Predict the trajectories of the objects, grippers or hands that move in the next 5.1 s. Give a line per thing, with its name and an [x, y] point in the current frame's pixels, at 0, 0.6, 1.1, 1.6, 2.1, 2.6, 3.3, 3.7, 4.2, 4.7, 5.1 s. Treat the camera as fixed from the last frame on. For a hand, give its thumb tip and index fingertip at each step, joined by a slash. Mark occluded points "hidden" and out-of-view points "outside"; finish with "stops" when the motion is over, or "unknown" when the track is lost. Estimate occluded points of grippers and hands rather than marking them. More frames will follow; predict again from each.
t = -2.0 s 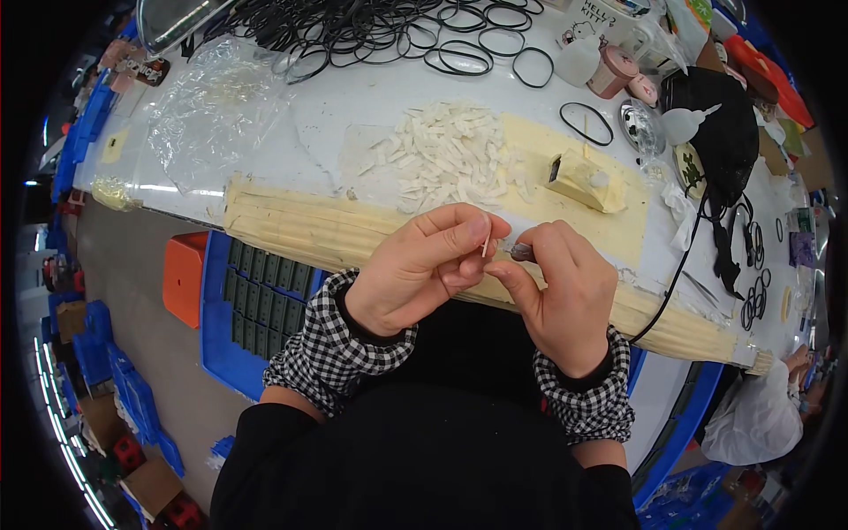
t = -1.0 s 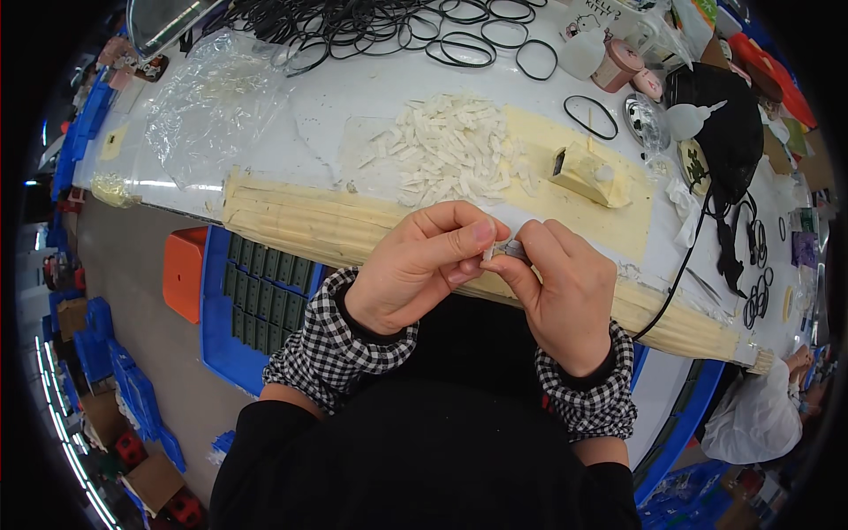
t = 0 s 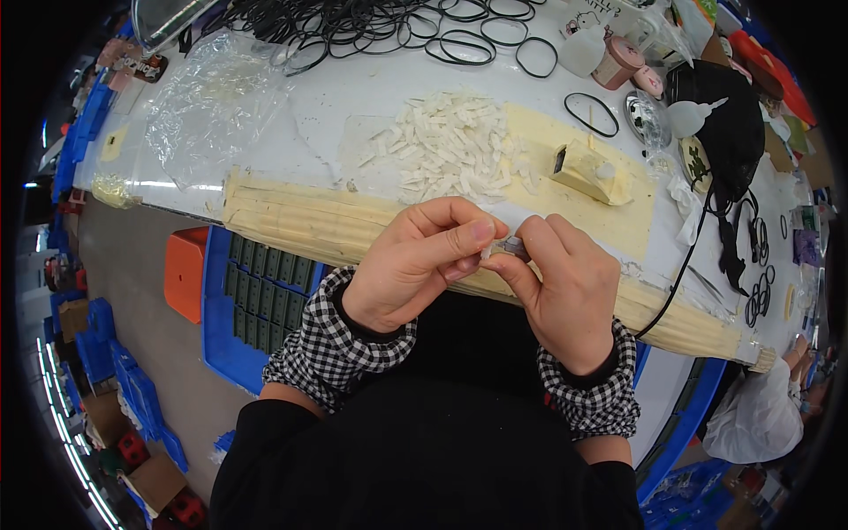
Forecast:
small metal trimming blade: [514, 245] [514, 250] [526, 245] [535, 234] [532, 225] [538, 228] [522, 272] [533, 247] [516, 246] stops
small white plastic piece: [488, 250] [488, 254] [485, 247] [450, 216] hidden hidden hidden hidden hidden hidden hidden
small white plastic piece: hidden hidden hidden hidden hidden hidden hidden [490, 232] [489, 249] stops
left hand: [479, 222]/[494, 236] [479, 222]/[495, 238] [476, 217]/[486, 229] [433, 191]/[454, 192] [454, 198]/[478, 199] [460, 205]/[479, 199] [481, 213]/[492, 219] [475, 211]/[489, 218] [477, 226]/[487, 235] stops
right hand: [482, 259]/[528, 250] [487, 263]/[529, 255] [496, 255]/[530, 252] [525, 239]/[538, 231] [521, 226]/[530, 217] [518, 230]/[526, 219] [503, 237]/[510, 232] [498, 249]/[515, 239] [482, 261]/[527, 252] stops

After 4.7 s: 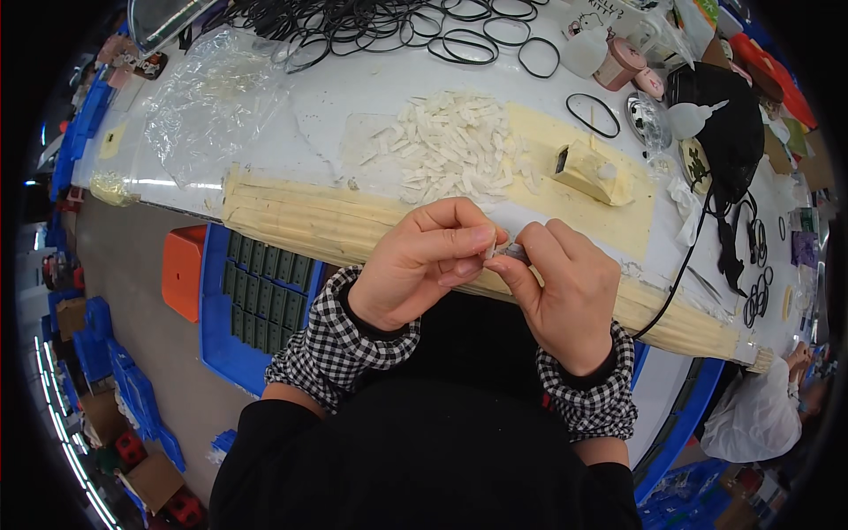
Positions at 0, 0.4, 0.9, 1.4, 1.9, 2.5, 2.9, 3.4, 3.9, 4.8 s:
small metal trimming blade: [515, 250] [515, 248] [514, 250] [513, 250] [512, 250] [533, 241] [482, 252] [557, 241] [522, 243] [512, 248]
small white plastic piece: [490, 250] [488, 253] [487, 255] [490, 253] [488, 250] [472, 227] hidden hidden hidden hidden
left hand: [481, 229]/[490, 238] [479, 231]/[489, 240] [481, 234]/[493, 242] [479, 236]/[480, 242] [478, 235]/[480, 240] [460, 208]/[472, 214] [405, 175]/[429, 166] [462, 201]/[483, 191] [473, 208]/[487, 228] [482, 219]/[483, 239]
right hand: [489, 262]/[530, 252] [487, 262]/[531, 253] [484, 263]/[530, 254] [488, 261]/[534, 255] [484, 260]/[531, 254] [499, 250]/[532, 247] [492, 260]/[487, 244] [526, 231]/[529, 216] [486, 263]/[520, 243] [480, 262]/[524, 253]

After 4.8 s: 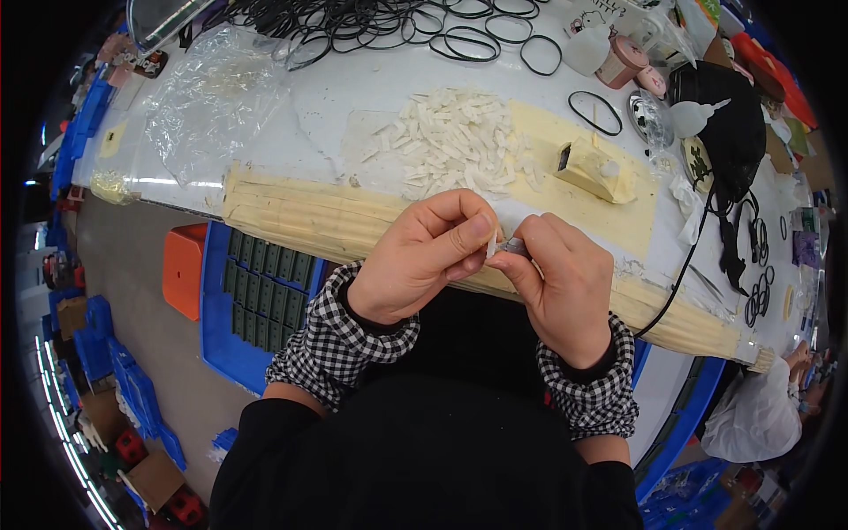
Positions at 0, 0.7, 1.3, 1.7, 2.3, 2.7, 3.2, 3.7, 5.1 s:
small metal trimming blade: [514, 245] [513, 245] [517, 246] [525, 241] [519, 230] [513, 232] [541, 266] [531, 234] [513, 243]
small white plastic piece: [492, 245] [492, 247] [491, 247] [491, 247] [419, 205] hidden hidden hidden hidden
small white plastic piece: hidden hidden hidden hidden hidden hidden [507, 227] [488, 231] [490, 245]
right hand: [482, 260]/[526, 251] [482, 263]/[523, 252] [481, 266]/[525, 253] [493, 258]/[529, 247] [514, 239]/[524, 228] [527, 239]/[526, 221] [523, 237]/[528, 223] [492, 252]/[523, 235] [485, 255]/[526, 253]

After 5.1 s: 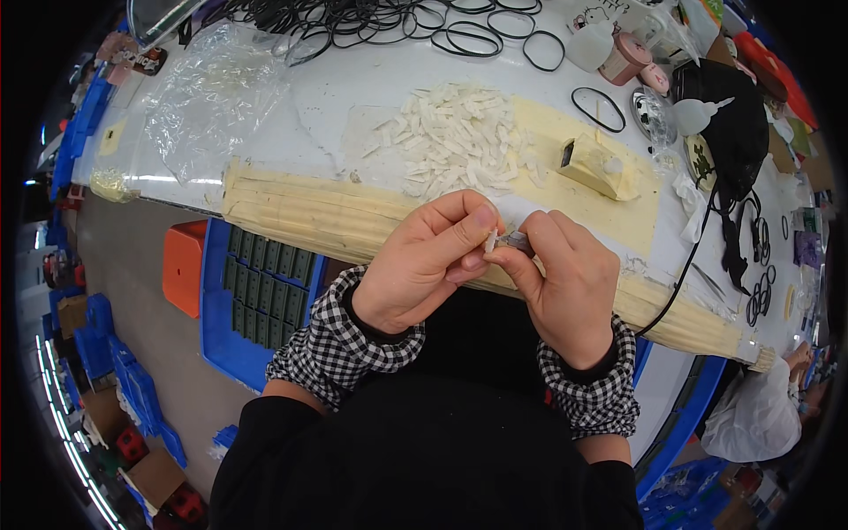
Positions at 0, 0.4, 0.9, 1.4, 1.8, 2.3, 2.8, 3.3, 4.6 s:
small metal trimming blade: [515, 240] [516, 239] [540, 222] [520, 222] [567, 237] [542, 272] [524, 239] [515, 242] [513, 248]
small white plastic piece: [492, 241] [492, 242] [478, 226] [435, 191] hidden hidden hidden hidden hidden
small white plastic piece: hidden hidden hidden hidden [513, 214] [504, 227] [487, 236] [490, 244] [491, 247]
left hand: [480, 206]/[490, 231] [481, 209]/[493, 230] [472, 202]/[470, 220] [413, 164]/[441, 167] [478, 203]/[501, 207] [486, 203]/[496, 219] [477, 205]/[484, 232] [479, 211]/[487, 238] [483, 212]/[489, 241]
right hand: [487, 251]/[529, 250] [487, 251]/[531, 249] [513, 230]/[543, 234] [513, 229]/[525, 221] [524, 225]/[536, 214] [517, 237]/[526, 232] [481, 260]/[528, 244] [482, 256]/[528, 249] [477, 264]/[527, 256]

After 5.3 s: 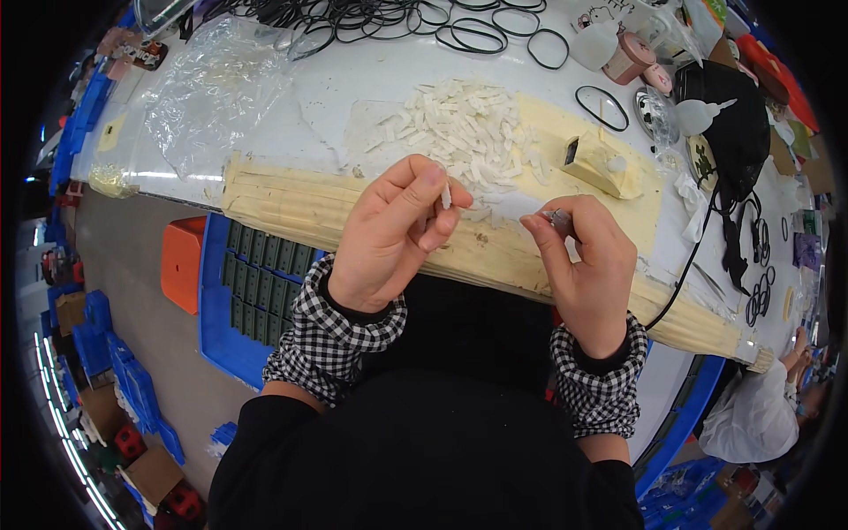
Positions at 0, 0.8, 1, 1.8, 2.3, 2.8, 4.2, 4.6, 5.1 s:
small metal trimming blade: [558, 220] [528, 210] [513, 214] [518, 235] [512, 240] [511, 241] [511, 238] [489, 198] [554, 237]
small white plastic piece: hidden hidden hidden [490, 233] [488, 242] [486, 243] [474, 234] [417, 185] hidden
left hand: [432, 170]/[446, 187] [444, 179]/[467, 174] [447, 178]/[467, 172] [480, 198]/[492, 228] [485, 200]/[489, 235] [480, 199]/[489, 237] [462, 196]/[470, 223] [401, 158]/[426, 169] [419, 166]/[457, 172]
right hand: [520, 229]/[543, 222] [517, 219]/[528, 207] [513, 222]/[524, 211] [488, 249]/[530, 237] [481, 257]/[529, 250] [483, 256]/[531, 248] [485, 250]/[525, 236] [508, 209]/[489, 162] [550, 242]/[550, 224]

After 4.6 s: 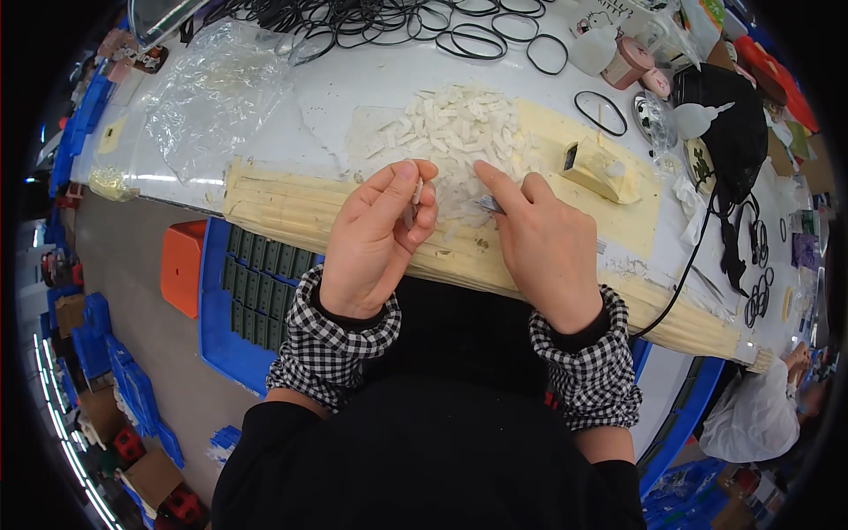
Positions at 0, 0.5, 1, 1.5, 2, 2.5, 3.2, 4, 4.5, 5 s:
small metal trimming blade: [489, 204] [553, 242] [554, 227] [554, 243] [523, 235] [517, 241] [516, 243] [516, 246] [586, 230] [570, 237]
small white plastic piece: hidden hidden hidden hidden [498, 237] [492, 247] [492, 248] [492, 251] [489, 234] [476, 217]
left hand: [402, 165]/[427, 175] [420, 173]/[458, 179] [464, 195]/[484, 189] [491, 214]/[509, 216] [483, 202]/[495, 226] [487, 212]/[493, 239] [485, 217]/[493, 240] [486, 221]/[488, 243] [478, 201]/[494, 229] [462, 189]/[490, 201]
right hand: [508, 215]/[489, 168] [549, 247]/[549, 230] [532, 222]/[541, 216] [514, 237]/[523, 233] [490, 256]/[522, 236] [486, 256]/[533, 244] [488, 256]/[534, 247] [492, 259]/[538, 252] [550, 234]/[573, 232] [559, 241]/[570, 235]

